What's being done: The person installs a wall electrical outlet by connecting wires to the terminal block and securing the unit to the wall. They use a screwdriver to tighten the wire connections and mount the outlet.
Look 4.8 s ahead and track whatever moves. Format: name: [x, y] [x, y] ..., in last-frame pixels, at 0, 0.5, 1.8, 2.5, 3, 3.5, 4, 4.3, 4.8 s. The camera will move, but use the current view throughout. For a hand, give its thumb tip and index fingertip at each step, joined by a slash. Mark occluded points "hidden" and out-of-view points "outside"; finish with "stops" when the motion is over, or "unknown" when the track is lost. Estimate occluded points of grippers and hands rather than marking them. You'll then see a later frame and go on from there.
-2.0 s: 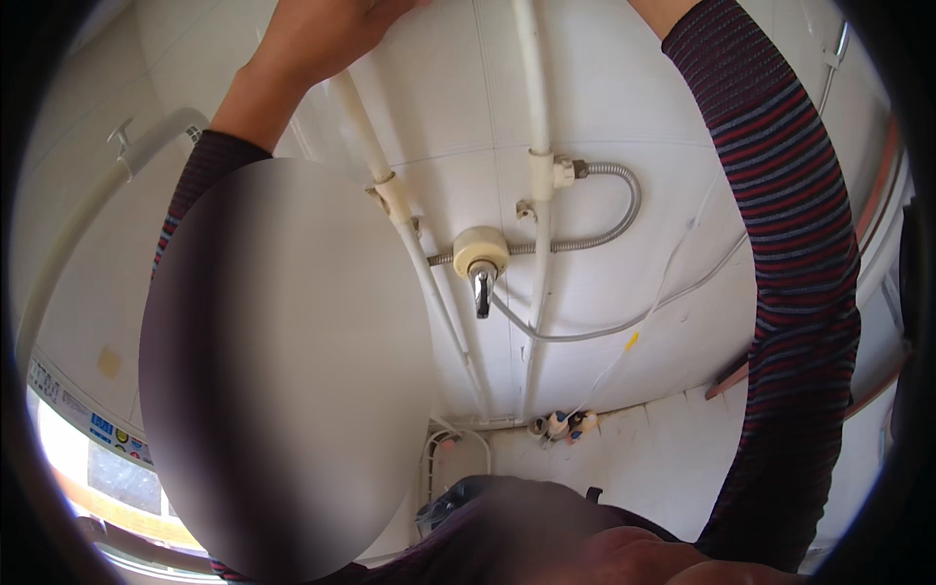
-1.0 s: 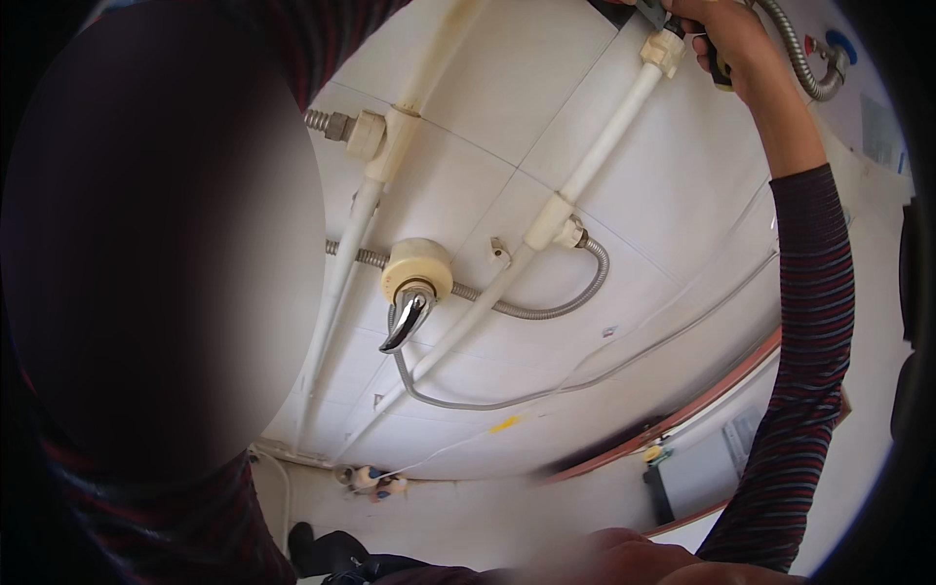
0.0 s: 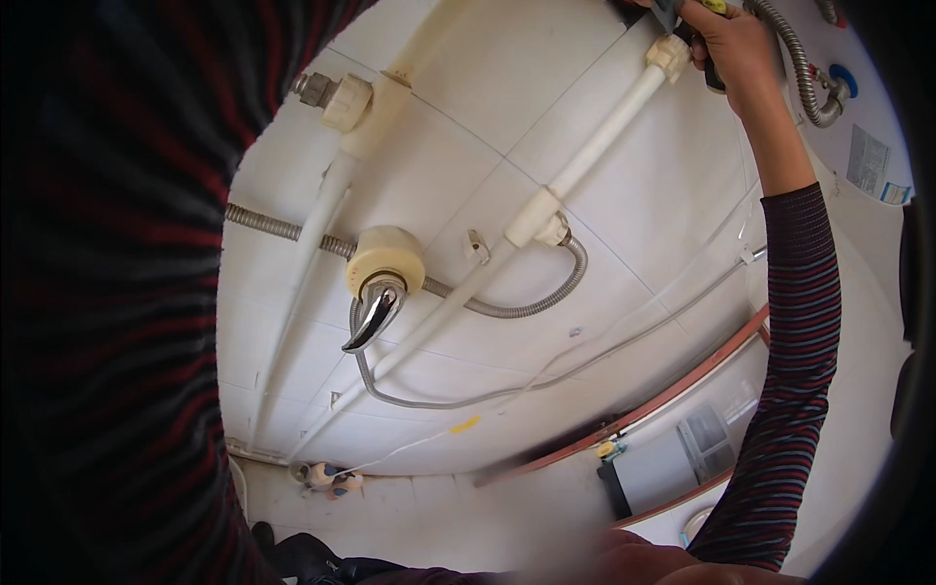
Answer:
yellow and black screwdriver: [714, 35] [717, 37] [708, 2] [702, 2] [700, 2] [703, 6] [702, 5] [701, 9] [695, 16]
dark gray electrical outlet: [665, 12] [665, 13] outside outside outside outside outside outside [641, 6]
right hand: [688, 8]/[692, 29] [690, 4]/[692, 24] [676, 5]/[684, 21] [673, 4]/[677, 14] [669, 3]/[674, 12] [671, 6]/[676, 14] [671, 5]/[674, 9] [669, 14]/[676, 21] [664, 23]/[670, 39]

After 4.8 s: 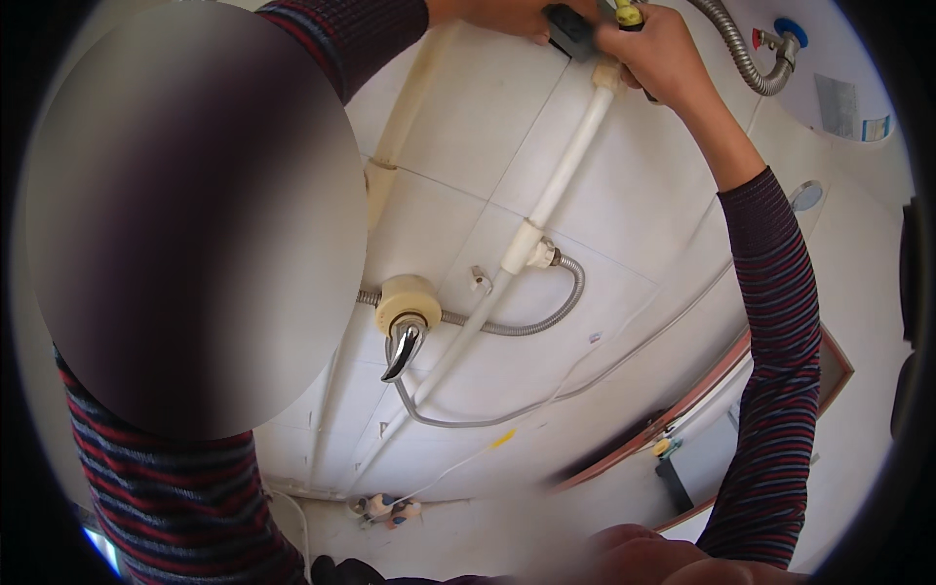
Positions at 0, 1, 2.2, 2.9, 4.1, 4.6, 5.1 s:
yellow and black screwdriver: [629, 18] [634, 54] [741, 89] [748, 95] hidden hidden hidden
left hand: [551, 18]/[582, 13] [554, 24]/[589, 23] [540, 26]/[581, 18] [542, 30]/[587, 19] [550, 32]/[602, 24] [544, 31]/[593, 22] [535, 34]/[586, 23]
right hand: [601, 35]/[613, 47] [621, 69]/[635, 70] [733, 102]/[734, 78] [739, 100]/[739, 76] [752, 46]/[778, 9] [743, 35]/[765, 11] [739, 26]/[760, 13]

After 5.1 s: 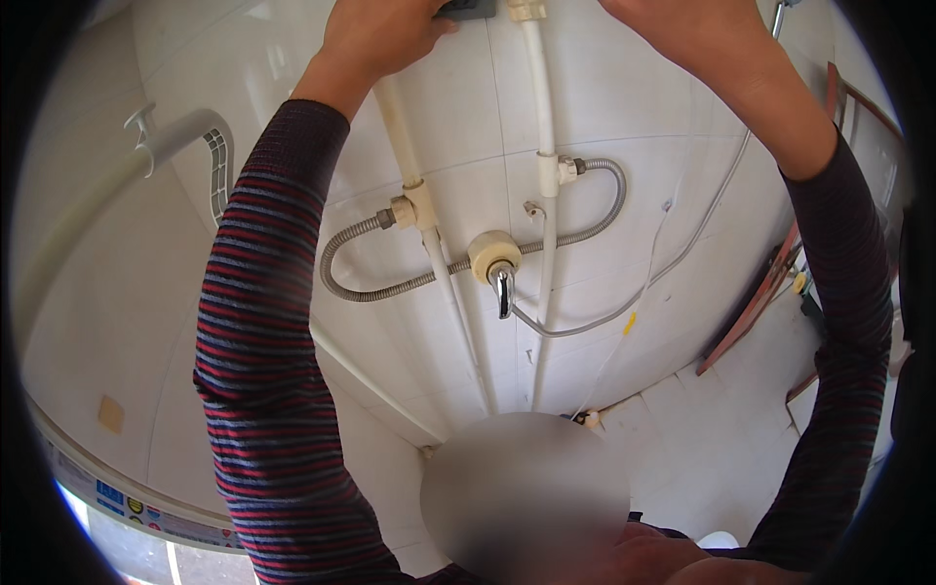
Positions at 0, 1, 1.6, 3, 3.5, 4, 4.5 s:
dark gray electrical outlet: [469, 7] [438, 21] [438, 23] [457, 15] [468, 10] [471, 11] hidden
left hand: [443, 22]/outside [429, 18]/outside [434, 21]/outside [434, 19]/outside [437, 7]/outside stops

